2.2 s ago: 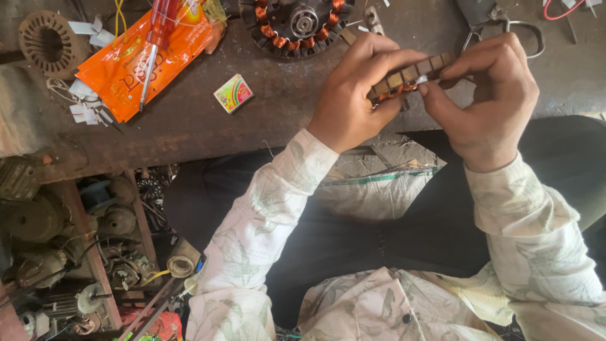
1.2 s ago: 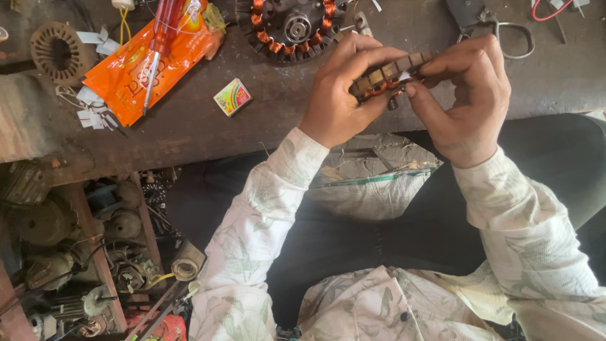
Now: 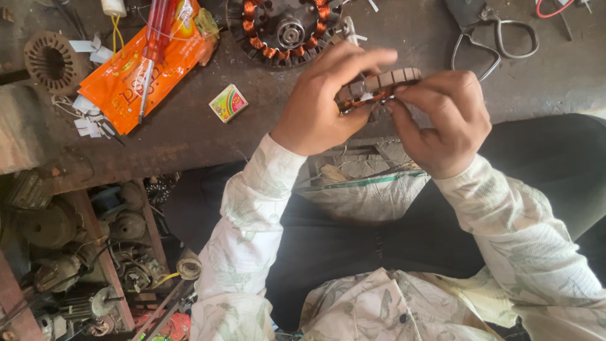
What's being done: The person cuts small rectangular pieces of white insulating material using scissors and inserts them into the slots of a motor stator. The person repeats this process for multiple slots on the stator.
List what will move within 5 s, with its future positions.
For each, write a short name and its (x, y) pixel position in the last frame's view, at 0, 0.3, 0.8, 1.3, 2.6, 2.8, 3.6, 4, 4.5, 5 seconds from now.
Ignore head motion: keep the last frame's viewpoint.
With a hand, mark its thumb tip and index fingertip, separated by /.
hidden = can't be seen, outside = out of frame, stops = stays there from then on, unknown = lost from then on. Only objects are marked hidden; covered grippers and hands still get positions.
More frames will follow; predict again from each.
copper-wound stator with shaft: (379, 88) (377, 94) (383, 84) (392, 81) (395, 109) stops
large black scissors: (485, 17) (485, 17) (485, 17) (485, 17) (484, 27) (487, 33) (601, 25) (576, 46) (447, 112) (414, 127)
white insulating paper strip: hidden hidden hidden hidden outside outside outside outside (316, 3) (361, 14)
left hand: (370, 104)/(391, 58) (372, 106)/(391, 70) (374, 95)/(387, 62) (387, 101)/(376, 49) (162, 21)/(146, 24) (200, 26)/(187, 25) outside outside/(307, 25) (324, 33)/outside (371, 42)/outside
right hand: (399, 96)/(408, 88) (393, 101)/(399, 94) (401, 93)/(405, 88) (411, 89)/(414, 86) (504, 75)/(509, 40) (509, 70)/(510, 39) (577, 54)/outside (593, 88)/(540, 28) (455, 188)/(415, 98) (403, 197)/(390, 117)

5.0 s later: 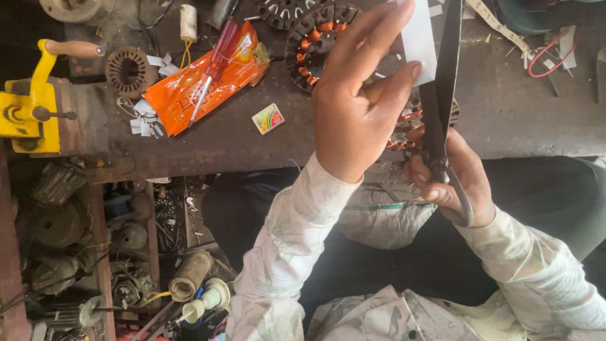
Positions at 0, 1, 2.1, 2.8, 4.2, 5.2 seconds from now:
large black scissors: (439, 137) (445, 128) (474, 126) (489, 114) (484, 125) (426, 140)
white insulating paper strip: (418, 43) (435, 50) (475, 63) (428, 64) (440, 46) (450, 42)
left hand: (417, 66)/(402, 16) (438, 81)/(429, 29) (469, 110)/(471, 59) (425, 76)/(418, 50) (409, 66)/(410, 41) (405, 65)/(403, 48)
right hand: (426, 196)/(413, 134) (419, 175)/(420, 133) (441, 161)/(435, 124) (451, 144)/(465, 108) (448, 157)/(475, 105) (404, 199)/(404, 151)

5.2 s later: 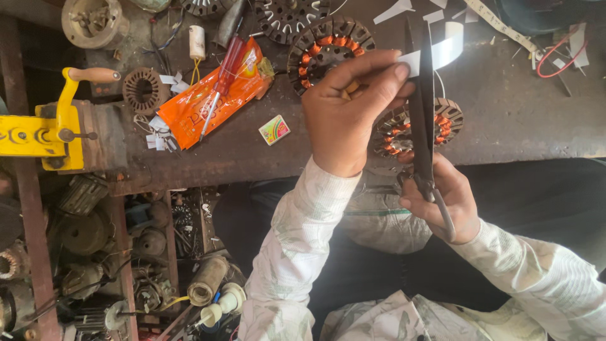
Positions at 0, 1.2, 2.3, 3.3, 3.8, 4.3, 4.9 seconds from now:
large black scissors: (423, 147) (420, 150) (415, 147) (483, 88) (471, 62) stops
white insulating paper strip: (437, 54) (432, 76) stops
small white insulating piece: hidden (402, 61) (396, 72) (417, 77) (436, 87) (442, 98) (459, 108)
left hand: (395, 77)/(393, 61) (393, 71)/(391, 66) (390, 80)/(390, 61) (415, 83)/(411, 75) (429, 99)/(427, 87) (428, 99)/(429, 103) (452, 116)/(449, 98)
right hand: (405, 205)/(404, 158) (405, 204)/(400, 156) (402, 196)/(399, 156) (496, 94)/(502, 78) (438, 104)/(451, 95) (444, 107)/(454, 93) (455, 105)/(473, 89)

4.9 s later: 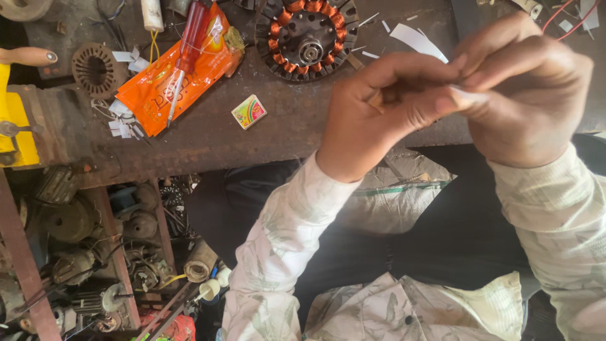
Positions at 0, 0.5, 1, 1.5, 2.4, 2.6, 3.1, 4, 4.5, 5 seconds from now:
copper-wound stator with shaft: (415, 115) (415, 115) (415, 115) (415, 115) (415, 99) (420, 96) (433, 111) (436, 111) (437, 111) (442, 112)
small white insulating piece: (455, 88) (434, 76) (440, 84) (437, 92) (457, 83) (441, 88) (438, 117) (438, 122) (442, 121) (443, 120)
left hand: (446, 99)/(443, 75) (443, 89)/(430, 68) (432, 82)/(430, 81) (427, 87)/(418, 89) (411, 125)/(395, 97) (406, 111)/(409, 87) (400, 130)/(420, 120) (408, 131)/(424, 122) (408, 131)/(427, 123) (408, 139)/(432, 124)
right hand: (451, 83)/(473, 62) (458, 78)/(455, 71) (451, 89)/(454, 87) (447, 85)/(456, 83) (470, 99)/(471, 83) (452, 91)/(459, 89) (446, 126)/(446, 123) (450, 123)/(452, 124) stops

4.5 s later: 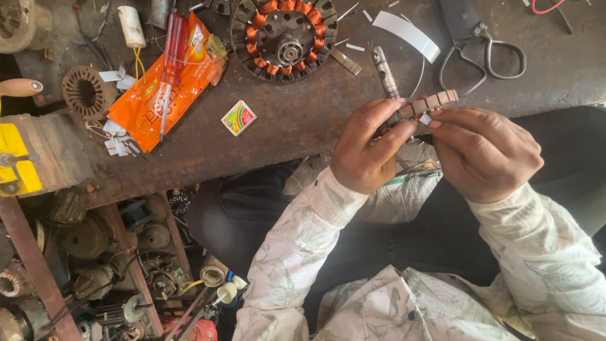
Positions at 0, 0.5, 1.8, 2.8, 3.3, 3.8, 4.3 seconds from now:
copper-wound stator with shaft: (421, 107) (426, 108) (404, 110) (408, 113) (399, 156) stops
small white insulating piece: (425, 119) (426, 119) (407, 111) hidden hidden hidden hidden
left hand: (394, 130)/(411, 122) (395, 137)/(417, 122) (402, 124)/(373, 95) (401, 126)/(377, 115) (403, 182)/(390, 144) (405, 181)/(401, 151) (403, 173)/(395, 147)
right hand: (437, 123)/(438, 124) (437, 121)/(434, 122) (439, 114)/(456, 74) (411, 121)/(425, 106) (401, 163)/(426, 137) (403, 171)/(437, 135) (405, 155)/(430, 135)

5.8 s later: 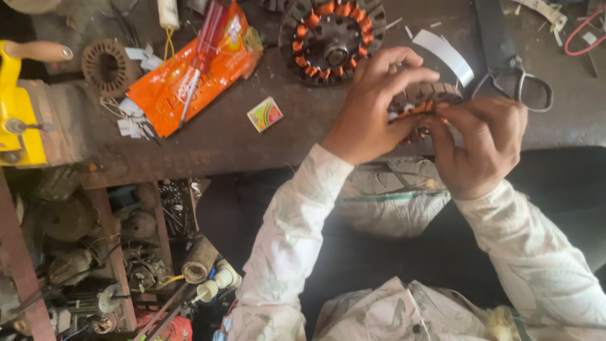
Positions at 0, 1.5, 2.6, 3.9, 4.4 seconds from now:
copper-wound stator with shaft: (424, 107) (414, 110) (419, 119) (402, 131) (402, 131)
white insulating paper strip: (446, 54) (446, 54) (446, 54) (425, 109) (384, 51)
left hand: (416, 119)/(433, 77) (397, 118)/(396, 110) (410, 115)/(401, 92) (402, 119)/(399, 97) (353, 77)/(356, 65)
right hand: (430, 114)/(445, 109) (422, 111)/(420, 104) (485, 78)/(498, 63) (454, 104)/(467, 102) (484, 91)/(517, 58)

